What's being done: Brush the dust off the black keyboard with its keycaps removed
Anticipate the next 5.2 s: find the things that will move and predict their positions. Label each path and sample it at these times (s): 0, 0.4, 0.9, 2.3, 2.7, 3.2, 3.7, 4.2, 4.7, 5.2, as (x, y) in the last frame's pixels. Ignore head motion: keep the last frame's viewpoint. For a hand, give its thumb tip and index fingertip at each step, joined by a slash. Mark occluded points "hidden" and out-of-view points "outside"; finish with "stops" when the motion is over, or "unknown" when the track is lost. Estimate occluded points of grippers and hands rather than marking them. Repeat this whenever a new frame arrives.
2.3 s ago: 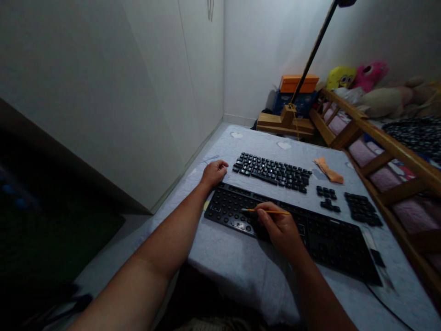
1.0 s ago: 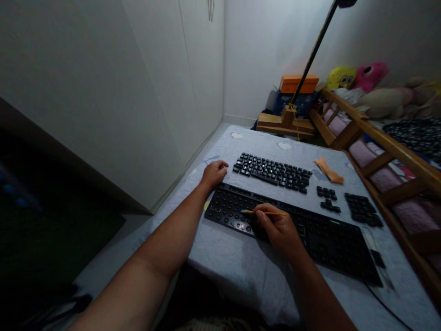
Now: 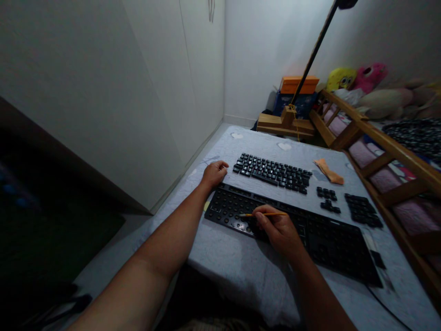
right hand: (256, 213)/(252, 218) (258, 212)/(253, 215) (257, 212)/(253, 217) (259, 213)/(255, 219) (258, 214)/(254, 222) (258, 212)/(255, 221) (257, 214)/(255, 223) (258, 215)/(256, 225) (260, 216)/(259, 225) (261, 219)/(260, 228)

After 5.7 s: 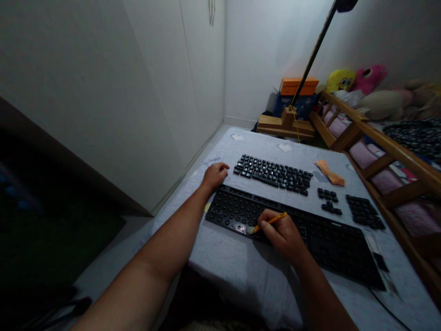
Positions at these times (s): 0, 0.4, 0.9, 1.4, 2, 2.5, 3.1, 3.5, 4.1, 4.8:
small orange-handled brush: (267, 222) (269, 222) (271, 221) (273, 221) (279, 222) (280, 222) (275, 218) (271, 218) (273, 218) (265, 214)
right hand: (262, 222)/(261, 231) (264, 221)/(264, 231) (265, 219)/(267, 230) (267, 219)/(271, 230) (271, 219)/(272, 232) (273, 220)/(276, 231) (268, 215)/(268, 225) (264, 216)/(262, 224) (265, 215)/(263, 225) (259, 211)/(257, 221)

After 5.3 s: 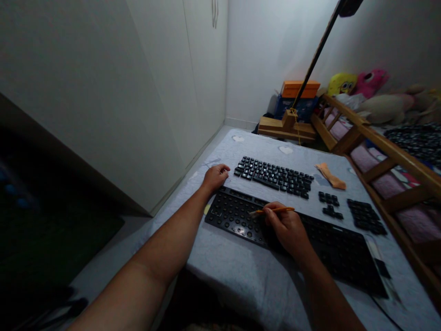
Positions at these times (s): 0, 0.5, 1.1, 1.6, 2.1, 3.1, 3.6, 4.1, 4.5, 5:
right hand: (265, 209)/(262, 215) (266, 208)/(261, 212) (265, 208)/(260, 211) (265, 208)/(260, 212) (261, 210)/(256, 211) (263, 210)/(259, 216) (263, 212)/(260, 221) stops

